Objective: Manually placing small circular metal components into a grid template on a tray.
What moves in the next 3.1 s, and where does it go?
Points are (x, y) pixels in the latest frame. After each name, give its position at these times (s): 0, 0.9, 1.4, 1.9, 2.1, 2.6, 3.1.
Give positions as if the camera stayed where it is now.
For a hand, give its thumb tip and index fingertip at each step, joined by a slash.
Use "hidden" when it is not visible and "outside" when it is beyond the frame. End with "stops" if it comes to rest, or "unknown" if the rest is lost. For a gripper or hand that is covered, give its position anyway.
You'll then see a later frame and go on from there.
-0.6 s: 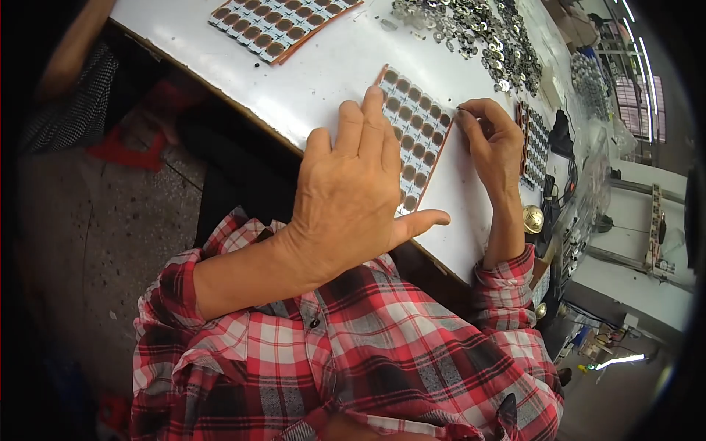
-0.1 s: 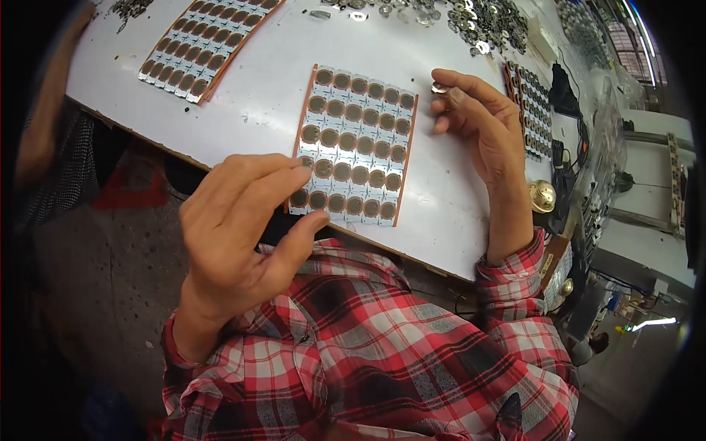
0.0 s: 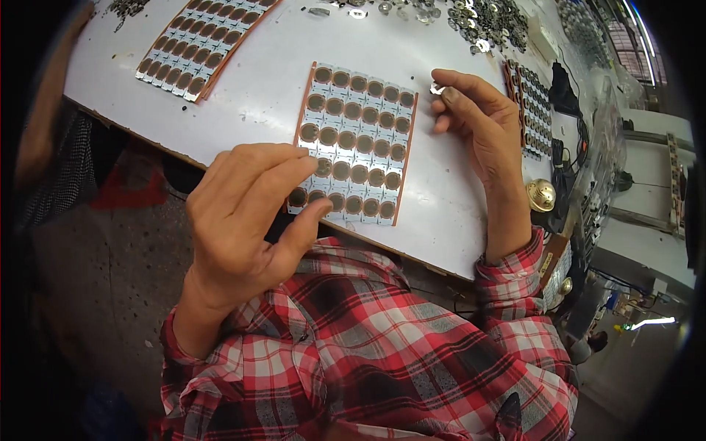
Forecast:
grid board with brown circles and orange edges: (354, 142) (375, 148) (404, 154) (404, 155) (405, 155) (404, 157) (407, 150)
small round metal component: (438, 88) (393, 97) (362, 105) (358, 111) (361, 111) (356, 114) (356, 107)
left hand: (316, 204)/(306, 165) (380, 244)/(365, 155) (395, 236)/(386, 169) (394, 239)/(386, 177) (393, 238)/(387, 176) (391, 237)/(387, 178) (400, 229)/(387, 179)
right hand: (446, 91)/(434, 74) (451, 97)/(444, 84) (365, 104)/(361, 91) (360, 108)/(356, 97) (363, 110)/(359, 99) (364, 113)/(361, 110) (364, 86)/(361, 86)

